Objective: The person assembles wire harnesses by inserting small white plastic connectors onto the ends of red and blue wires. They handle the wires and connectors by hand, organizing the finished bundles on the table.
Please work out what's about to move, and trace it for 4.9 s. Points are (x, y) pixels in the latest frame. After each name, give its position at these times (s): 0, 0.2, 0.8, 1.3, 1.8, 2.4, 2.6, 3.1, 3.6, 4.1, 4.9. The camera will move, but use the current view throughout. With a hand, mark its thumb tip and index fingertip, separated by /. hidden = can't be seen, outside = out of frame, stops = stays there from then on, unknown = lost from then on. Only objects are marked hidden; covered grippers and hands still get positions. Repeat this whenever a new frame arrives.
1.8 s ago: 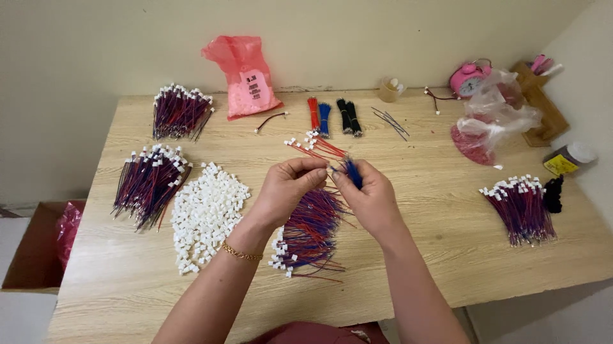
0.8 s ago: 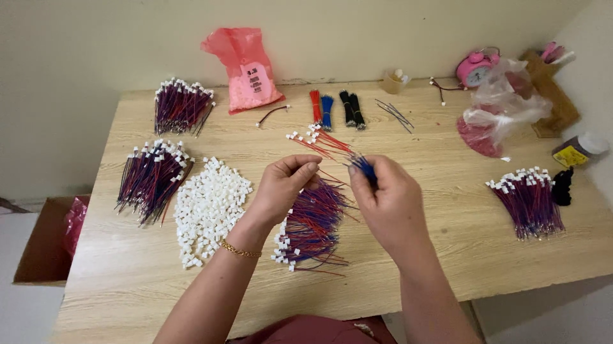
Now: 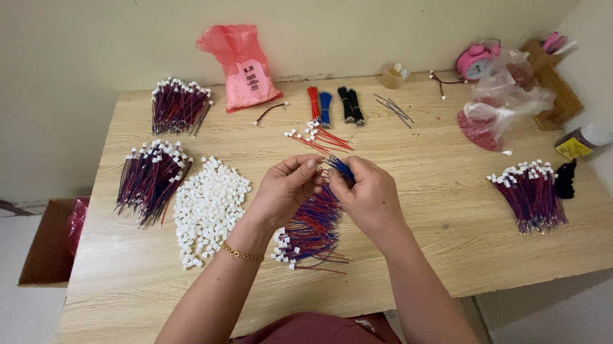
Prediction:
bundle of blue wires: (342, 170) (342, 170) (380, 151) (364, 142) (354, 142) (346, 164) (346, 165) (344, 170) (344, 171) (338, 170) (364, 141)
red wire with white connector: hidden hidden hidden (321, 148) (325, 143) (323, 170) (323, 171) (325, 175) (324, 176) (324, 177) hidden
left hand: (313, 162)/(322, 161) (316, 163)/(323, 162) (306, 166)/(307, 164) (312, 140)/(310, 137) (314, 145)/(317, 132) (320, 164)/(322, 160) (321, 167)/(326, 163) (323, 172)/(320, 160) (318, 174)/(317, 161) (324, 176)/(322, 164) (315, 142)/(313, 137)
right hand: (332, 170)/(338, 170) (332, 170)/(340, 170) (371, 148)/(365, 154) (361, 144)/(355, 148) (344, 144)/(343, 152) (330, 169)/(331, 167) (330, 170)/(331, 168) (329, 171)/(332, 169) (331, 173)/(333, 172) (327, 173)/(333, 173) (363, 143)/(357, 151)

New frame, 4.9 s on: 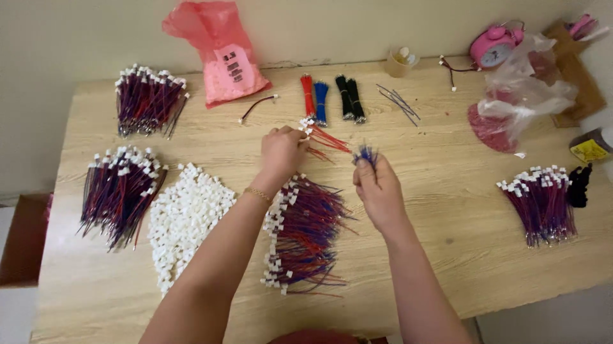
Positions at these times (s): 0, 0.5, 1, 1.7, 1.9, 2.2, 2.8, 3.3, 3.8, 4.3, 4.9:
bundle of blue wires: (366, 158) (356, 161) (343, 194) (337, 217) (334, 218) (335, 214) (335, 206) (328, 202) (384, 159) (356, 164) (342, 208)
red wire with white connector: (318, 153) (321, 149) (318, 184) (309, 214) (307, 212) (309, 213) (313, 212) (312, 203) hidden hidden hidden
red wire with white connector: hidden hidden hidden hidden hidden hidden hidden hidden (302, 151) (309, 148) (319, 214)
left hand: (307, 145)/(305, 138) (310, 138)/(310, 134) (316, 189)/(319, 180) (294, 200)/(306, 196) (293, 199)/(304, 195) (295, 201)/(308, 197) (302, 198)/(313, 194) (307, 191)/(314, 190) (284, 145)/(283, 141) (295, 140)/(293, 135) (316, 206)/(320, 198)
right hand: (364, 160)/(356, 168) (351, 164)/(346, 166) (331, 196)/(330, 194) (320, 220)/(321, 222) (317, 223)/(318, 224) (317, 222)/(321, 218) (321, 216)/(326, 213) (315, 209)/(323, 205) (380, 164)/(369, 167) (343, 168)/(340, 171) (327, 211)/(326, 207)

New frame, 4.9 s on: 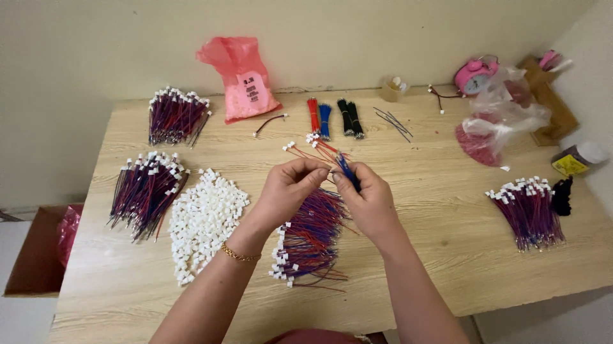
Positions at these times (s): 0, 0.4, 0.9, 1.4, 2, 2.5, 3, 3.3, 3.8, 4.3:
bundle of blue wires: (348, 172) (355, 178) (351, 182) (345, 179) (346, 162) (349, 154) (350, 166) (350, 177) (347, 181) (348, 184)
red wire with white connector: hidden hidden hidden hidden (310, 149) (309, 153) (322, 156) (330, 177) (329, 184) (329, 185)
left hand: (327, 170)/(330, 166) (320, 175)/(326, 170) (321, 178)/(328, 171) (323, 178)/(328, 172) (313, 174)/(316, 170) (291, 149)/(286, 145) (308, 156)/(311, 151) (328, 177)/(330, 169) (321, 180)/(326, 177) (319, 179)/(324, 172)
right hand: (335, 174)/(335, 173) (341, 181)/(341, 184) (341, 185)/(343, 186) (338, 181)/(344, 183) (342, 168)/(336, 177) (347, 159)/(345, 163) (336, 166)/(337, 164) (336, 178)/(336, 175) (336, 186)/(335, 185) (336, 187)/(338, 185)

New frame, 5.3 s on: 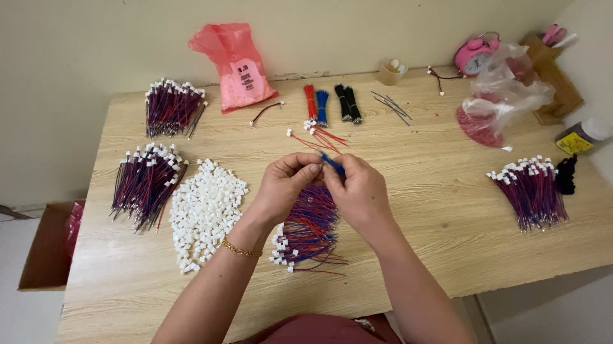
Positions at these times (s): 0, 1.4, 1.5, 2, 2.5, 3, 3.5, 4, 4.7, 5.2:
bundle of blue wires: (334, 165) (346, 141) (344, 144) (340, 157) (340, 163) (337, 164) (337, 160) (335, 160) (334, 161) (371, 130)
red wire with white connector: (308, 142) (299, 120) (297, 126) (321, 158) (319, 165) (320, 166) (321, 165) (321, 165) (322, 166) hidden
left hand: (317, 165)/(322, 159) (287, 132)/(287, 123) (287, 134)/(289, 127) (311, 159)/(317, 153) (307, 160)/(314, 152) (310, 161)/(316, 153) (311, 161)/(317, 153) (313, 159)/(321, 154) (319, 166)/(324, 159) (300, 155)/(305, 147)
right hand: (325, 166)/(331, 166) (336, 143)/(336, 144) (333, 145)/(332, 145) (328, 157)/(332, 157) (328, 163)/(331, 165) (326, 166)/(333, 168) (327, 164)/(334, 164) (330, 166)/(336, 166) (325, 165)/(332, 165) (362, 132)/(355, 138)

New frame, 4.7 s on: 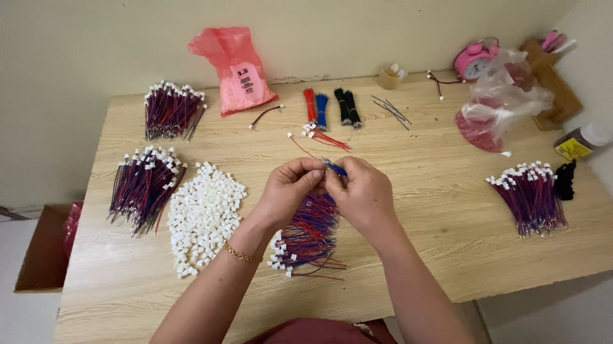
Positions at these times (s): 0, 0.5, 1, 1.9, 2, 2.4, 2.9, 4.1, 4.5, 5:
bundle of blue wires: (336, 168) (374, 137) (342, 145) (342, 171) (343, 170) (342, 172) (346, 175) (372, 137) (357, 143) (356, 151)
red wire with white connector: (303, 148) (303, 148) (311, 147) (349, 160) (349, 161) (329, 171) (323, 179) hidden hidden hidden
left hand: (321, 172)/(326, 166) (302, 160)/(306, 153) (292, 138)/(291, 135) (317, 168)/(318, 163) (316, 168)/(318, 164) (311, 167)/(318, 164) (310, 167)/(322, 165) (302, 143)/(301, 136) (311, 138)/(309, 136) (311, 144)/(314, 137)
right hand: (327, 172)/(334, 172) (365, 139)/(357, 145) (339, 148)/(336, 153) (327, 172)/(327, 170) (325, 175)/(326, 171) (331, 172)/(334, 170) (330, 178)/(334, 176) (370, 139)/(362, 145) (351, 145)/(350, 147) (342, 156)/(343, 154)

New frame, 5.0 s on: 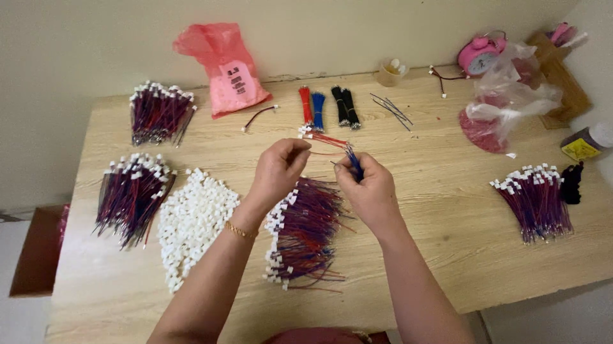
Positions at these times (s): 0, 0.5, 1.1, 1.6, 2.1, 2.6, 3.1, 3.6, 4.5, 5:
bundle of blue wires: (354, 163) (341, 201) (338, 199) (336, 182) (355, 153) (346, 162) (332, 183) (331, 189) (336, 205) (335, 203)
red wire with white connector: (324, 154) (316, 194) (317, 200) (320, 189) hidden hidden hidden hidden hidden hidden
red wire with white connector: hidden hidden hidden hidden (323, 142) (315, 150) (314, 176) (315, 190) (315, 200) (314, 204)
left hand: (305, 154)/(309, 147) (300, 189)/(309, 181) (305, 188)/(312, 180) (305, 184)/(309, 178) (303, 143)/(297, 133) (294, 146)/(291, 139) (306, 178)/(307, 166) (313, 189)/(313, 182) (300, 193)/(308, 185) (303, 196)/(310, 188)
right hand: (339, 169)/(341, 167) (326, 206)/(326, 203) (328, 201)/(330, 204) (333, 181)/(328, 189) (352, 156)/(350, 163) (337, 162)/(335, 165) (322, 184)/(320, 182) (320, 192)/(320, 190) (323, 208)/(322, 205) (319, 208)/(323, 208)

